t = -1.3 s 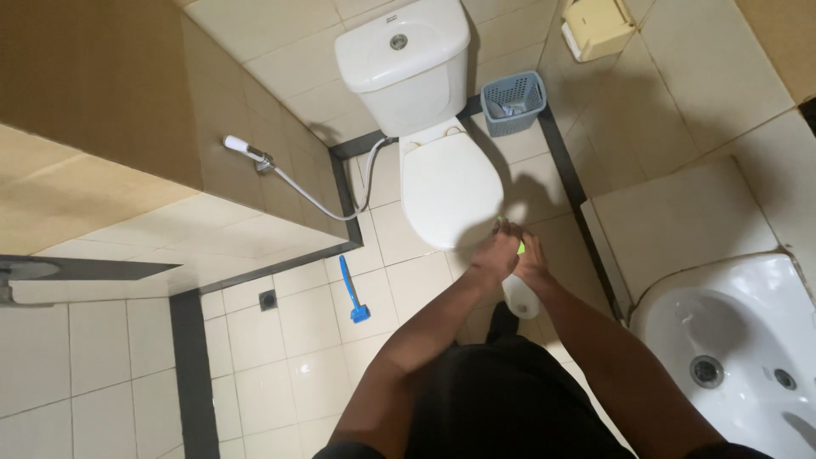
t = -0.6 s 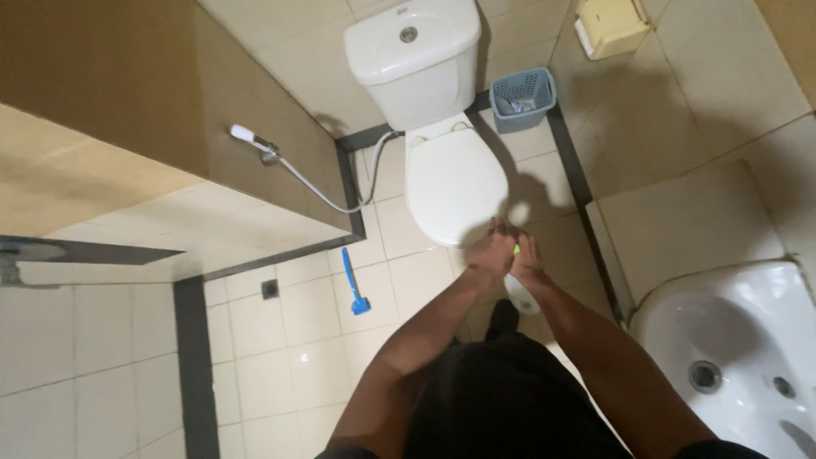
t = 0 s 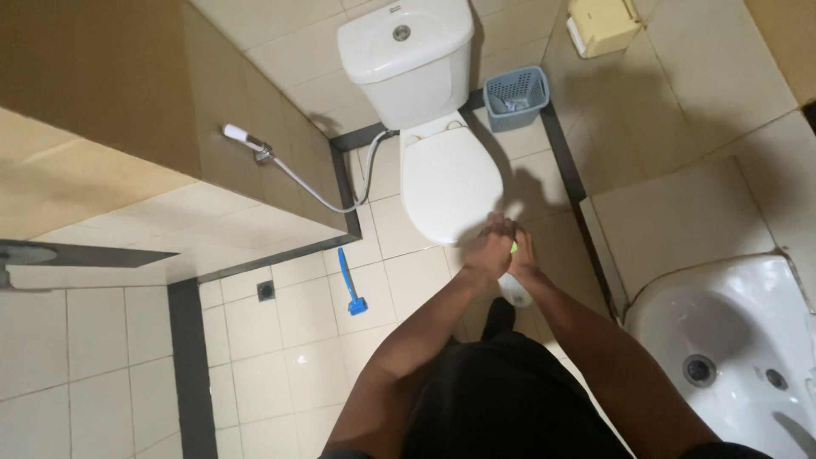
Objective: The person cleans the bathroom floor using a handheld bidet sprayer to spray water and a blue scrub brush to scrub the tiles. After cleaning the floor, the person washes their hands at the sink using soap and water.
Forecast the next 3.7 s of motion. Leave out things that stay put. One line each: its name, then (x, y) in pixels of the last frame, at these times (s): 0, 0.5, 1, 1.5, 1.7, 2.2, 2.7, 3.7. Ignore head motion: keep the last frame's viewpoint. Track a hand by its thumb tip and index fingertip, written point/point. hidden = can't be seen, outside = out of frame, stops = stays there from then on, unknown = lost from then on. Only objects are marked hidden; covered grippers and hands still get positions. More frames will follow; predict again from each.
white spray bottle with green nozzle: (513, 287) (583, 218) (785, 228) outside outside outside outside hidden
left hand: (503, 253)/(508, 219) (568, 217)/(601, 178) (777, 213)/outside outside outside outside (785, 218)/outside (352, 260)/(336, 237)
right hand: (491, 239)/(497, 224) (573, 199)/(572, 185) (791, 188)/(815, 168) outside outside outside outside (355, 252)/(335, 230)

